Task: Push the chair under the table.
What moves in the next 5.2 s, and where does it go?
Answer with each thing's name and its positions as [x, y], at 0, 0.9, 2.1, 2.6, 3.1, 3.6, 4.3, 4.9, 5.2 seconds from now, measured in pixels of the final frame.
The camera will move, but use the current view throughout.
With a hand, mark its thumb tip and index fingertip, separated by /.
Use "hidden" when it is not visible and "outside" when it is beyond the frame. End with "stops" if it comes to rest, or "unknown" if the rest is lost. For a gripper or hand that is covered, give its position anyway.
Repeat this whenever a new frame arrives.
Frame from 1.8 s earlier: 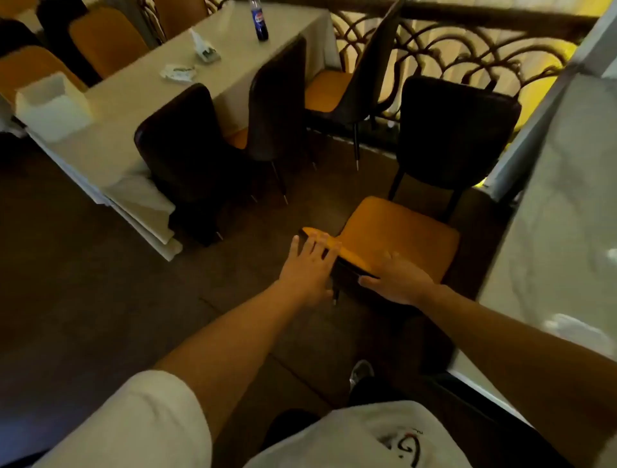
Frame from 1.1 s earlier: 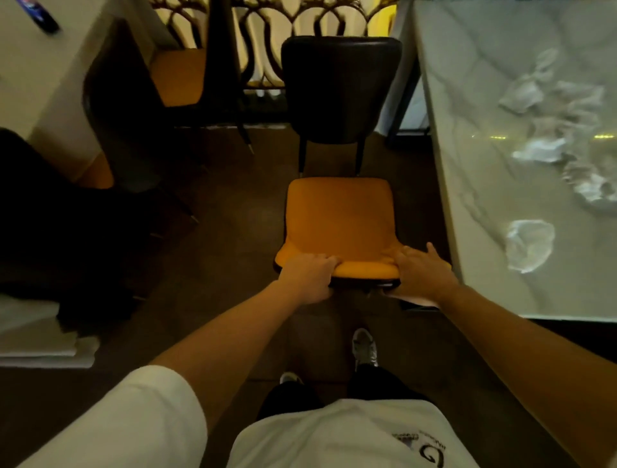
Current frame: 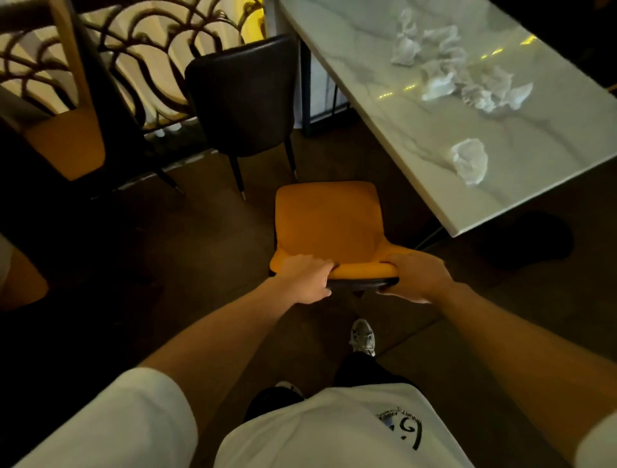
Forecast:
orange chair with dark back: [333, 239] [297, 204] [245, 172] [226, 159] [240, 151] [268, 137] [299, 126] [323, 122] [338, 120]
left hand: [332, 289]/[330, 270] [260, 247]/[278, 226] [214, 206]/[243, 198] [198, 189]/[226, 182] [206, 181]/[236, 175] [234, 166]/[262, 160] [270, 154]/[294, 149] [299, 144]/[321, 143] [317, 141]/[337, 139]
right hand: [374, 292]/[377, 273] [294, 262]/[308, 250] [229, 229]/[250, 226] [205, 220]/[234, 210] [220, 213]/[246, 205] [251, 195]/[275, 191] [282, 174]/[306, 179] [315, 164]/[332, 171] [332, 162]/[348, 166]

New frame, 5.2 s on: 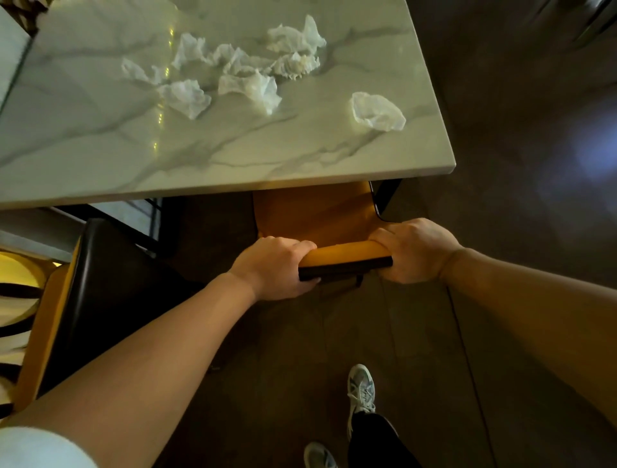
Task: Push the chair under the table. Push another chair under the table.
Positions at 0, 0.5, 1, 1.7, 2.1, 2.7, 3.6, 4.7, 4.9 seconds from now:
orange chair with dark back: [328, 234] [330, 218] [330, 202] [329, 196] [323, 200] [297, 211] stops
orange chair with dark back: [87, 309] [87, 309] [87, 309] [87, 309] [87, 309] [87, 309] [109, 329] [136, 315] [148, 311]
left hand: [322, 274]/[321, 242] [319, 230]/[316, 208] [313, 198]/[310, 181] [310, 190]/[302, 174] [301, 200]/[291, 173] [120, 310]/[67, 282] [87, 348]/[37, 354] [120, 381]/[96, 358] [131, 396]/[106, 373]
right hand: [368, 267]/[368, 247] [363, 226]/[367, 208] [360, 195]/[365, 177] [354, 191]/[359, 172] [354, 198]/[353, 175] [194, 266]/[171, 217] [112, 285]/[54, 285] [153, 332]/[141, 302] [164, 356]/[155, 319]

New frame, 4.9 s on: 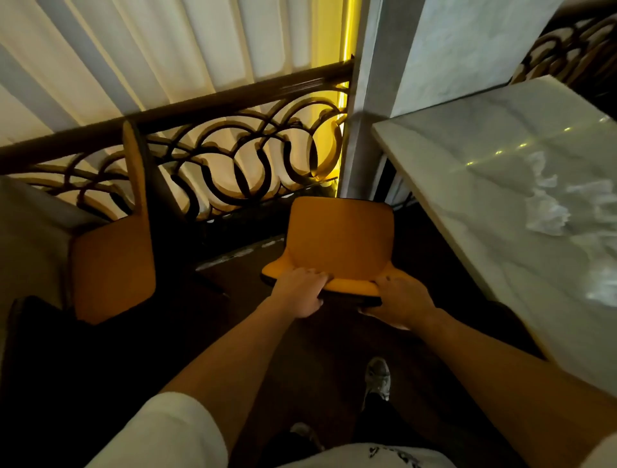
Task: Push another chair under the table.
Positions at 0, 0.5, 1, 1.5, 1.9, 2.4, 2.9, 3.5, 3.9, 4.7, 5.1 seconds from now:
orange chair with dark back: [337, 253] [339, 263] [326, 263] [327, 275] [318, 268] [295, 247] [308, 230] [329, 215] [338, 209] [358, 200] [363, 198]
left hand: [324, 300]/[330, 276] [310, 304]/[323, 283] [299, 303]/[319, 283] [276, 302]/[301, 284] [266, 289]/[284, 274] [242, 263]/[267, 256] [255, 233]/[280, 227] [281, 215]/[302, 211] [293, 207]/[313, 204] [321, 194]/[338, 191] [334, 188]/[347, 185]
right hand: [356, 312]/[372, 290] [340, 323]/[357, 309] [323, 324]/[339, 309] [298, 326]/[323, 314] [290, 319]/[321, 304] [255, 292]/[290, 285] [266, 262]/[295, 264] [295, 244]/[325, 244] [306, 233]/[335, 239] [333, 219]/[357, 224] [345, 210]/[369, 221]

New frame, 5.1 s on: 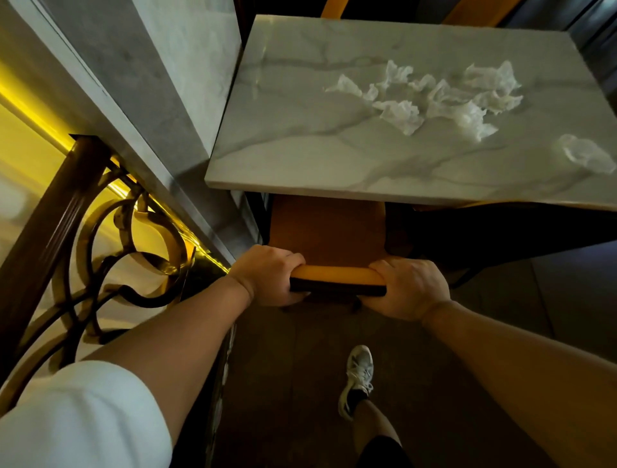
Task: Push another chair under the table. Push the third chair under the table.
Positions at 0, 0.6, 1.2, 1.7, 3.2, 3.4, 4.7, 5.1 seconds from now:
orange chair with dark back: [331, 256] [325, 203] [322, 152] [330, 158] hidden hidden hidden hidden
left hand: [311, 287]/[304, 265] [304, 240]/[295, 226] [303, 197]/[295, 184] [302, 199]/[296, 185] outside outside outside outside
right hand: [357, 291]/[369, 268] [349, 241]/[361, 228] [346, 198]/[359, 191] [345, 203]/[359, 194] outside outside outside outside

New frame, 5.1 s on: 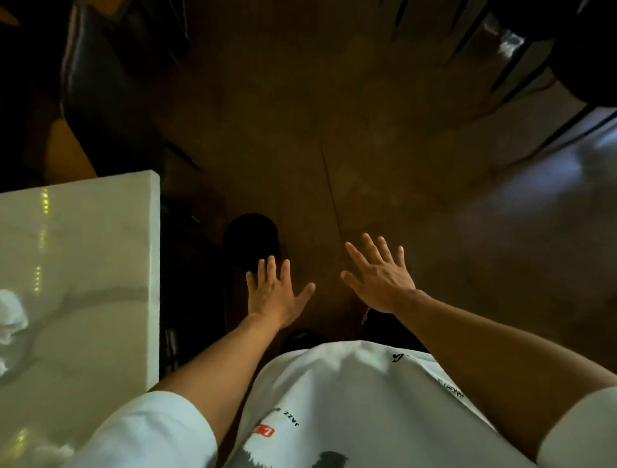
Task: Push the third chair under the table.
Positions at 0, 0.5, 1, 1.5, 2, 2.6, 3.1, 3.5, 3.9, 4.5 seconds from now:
orange chair with dark back: [101, 116] [101, 116] [101, 116] [101, 116] [101, 116] [85, 114] [97, 102] [104, 92] [79, 96] [75, 95]
left hand: [311, 277]/[282, 253] [302, 151]/[266, 152] [241, 81]/[212, 92] [169, 56]/[136, 71] [113, 52]/[63, 60] [101, 81]/[86, 85] [121, 51]/[106, 60] [130, 27]/[120, 34] [88, 23]/[82, 30] [82, 14]/[78, 20]
right hand: [344, 268]/[349, 237] [331, 130]/[324, 112] [258, 43]/[249, 31] [174, 29]/[145, 13] [97, 19]/[52, 7] [100, 41]/[81, 50] [109, 15]/[97, 30] outside/[93, 12] outside/[49, 15] outside/[38, 15]

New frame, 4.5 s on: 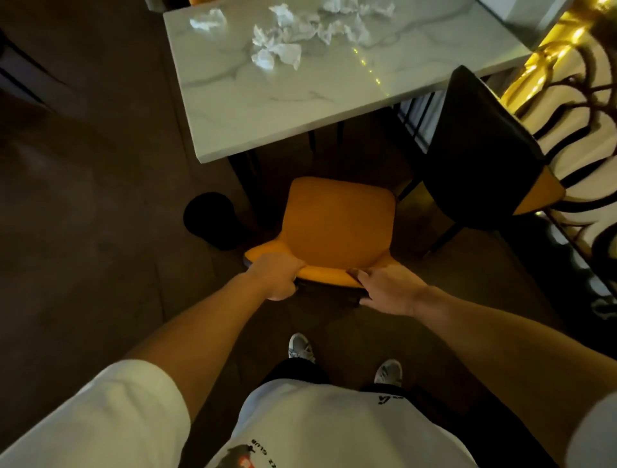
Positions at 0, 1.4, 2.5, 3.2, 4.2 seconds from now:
orange chair with dark back: [333, 236] [351, 247] [334, 211] [323, 188] [309, 170]
left hand: [295, 283]/[301, 277] [383, 301]/[380, 264] [352, 227]/[344, 200] [332, 185]/[325, 161] [305, 144]/[299, 132]
right hand: [355, 298]/[347, 265] [421, 282]/[404, 253] [390, 224]/[382, 200] [367, 181]/[363, 159] [335, 138]/[334, 127]

